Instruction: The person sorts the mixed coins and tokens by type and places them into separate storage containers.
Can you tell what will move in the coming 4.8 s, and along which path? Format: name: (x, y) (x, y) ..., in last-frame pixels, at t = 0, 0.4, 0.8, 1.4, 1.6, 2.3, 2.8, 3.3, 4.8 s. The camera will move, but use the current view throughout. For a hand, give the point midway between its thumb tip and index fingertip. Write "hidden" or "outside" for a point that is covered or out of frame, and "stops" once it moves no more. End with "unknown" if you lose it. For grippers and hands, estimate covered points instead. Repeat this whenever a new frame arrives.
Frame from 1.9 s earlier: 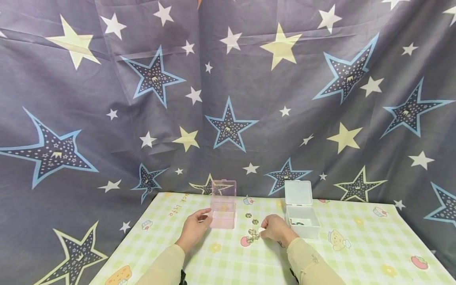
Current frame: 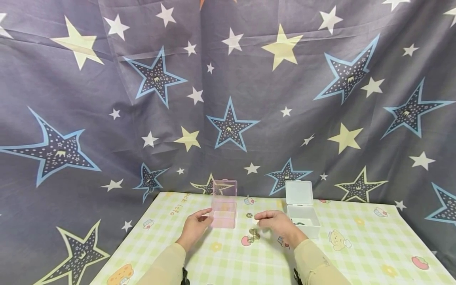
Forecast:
small brass coin: (256, 220) (247, 217) (233, 216) (227, 222) stops
right hand: (250, 220) (241, 215) (229, 215) (241, 210) (255, 208) (248, 221) stops

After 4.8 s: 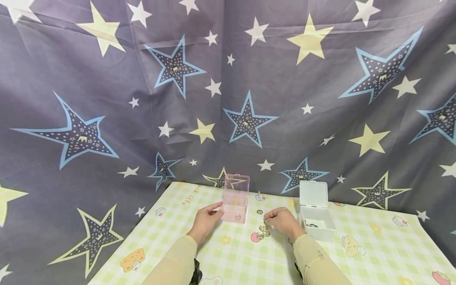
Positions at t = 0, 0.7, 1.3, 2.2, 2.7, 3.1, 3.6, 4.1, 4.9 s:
small brass coin: (265, 220) (259, 211) (244, 208) (231, 215) stops
right hand: (259, 219) (255, 209) (239, 205) (243, 202) (258, 207) (255, 209) (253, 213) (257, 219) (256, 216)

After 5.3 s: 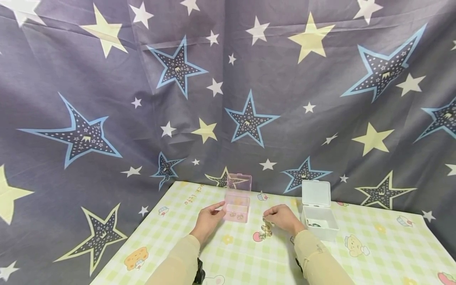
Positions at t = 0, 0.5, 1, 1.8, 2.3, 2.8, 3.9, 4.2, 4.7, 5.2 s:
small brass coin: (264, 219) (263, 213) (250, 206) (247, 208) (241, 214) stops
right hand: (258, 216) (258, 210) (244, 204) (241, 206) (241, 207) (258, 225) (260, 230) (262, 225) stops

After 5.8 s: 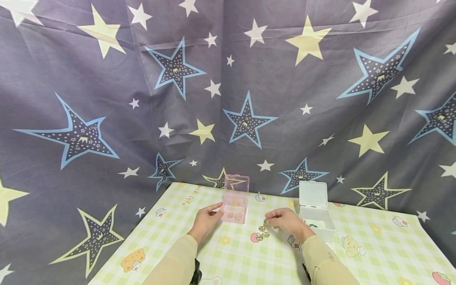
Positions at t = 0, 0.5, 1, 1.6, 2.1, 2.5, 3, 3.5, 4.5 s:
small brass coin: (266, 222) (266, 219) (266, 218) (259, 209) (248, 200) (240, 200) (238, 205) (234, 216) (234, 216)
right hand: (260, 219) (261, 217) (261, 215) (253, 207) (243, 198) (234, 198) (233, 203) (233, 204) (255, 226)

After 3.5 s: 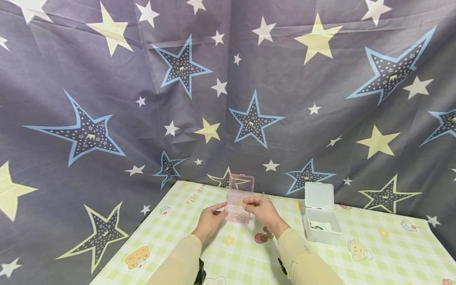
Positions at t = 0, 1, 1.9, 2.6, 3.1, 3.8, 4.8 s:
shiny gold coin: (266, 229) (266, 229) (265, 230) (265, 230) (265, 226) (265, 216) (250, 209)
right hand: (238, 204) (260, 226) (261, 231) (261, 230) (259, 223) (260, 214) (246, 206)

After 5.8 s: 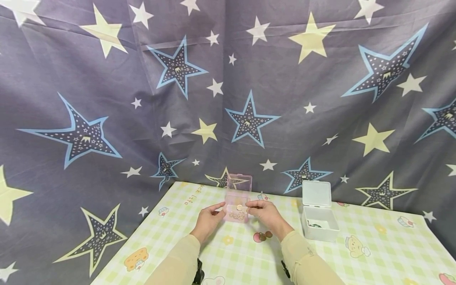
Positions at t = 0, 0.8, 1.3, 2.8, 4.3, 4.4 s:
shiny gold coin: (269, 234) (269, 234) (269, 233) (269, 232) (260, 215) (257, 214)
right hand: (241, 207) (257, 214) (260, 229) (263, 231) (255, 213) (253, 211)

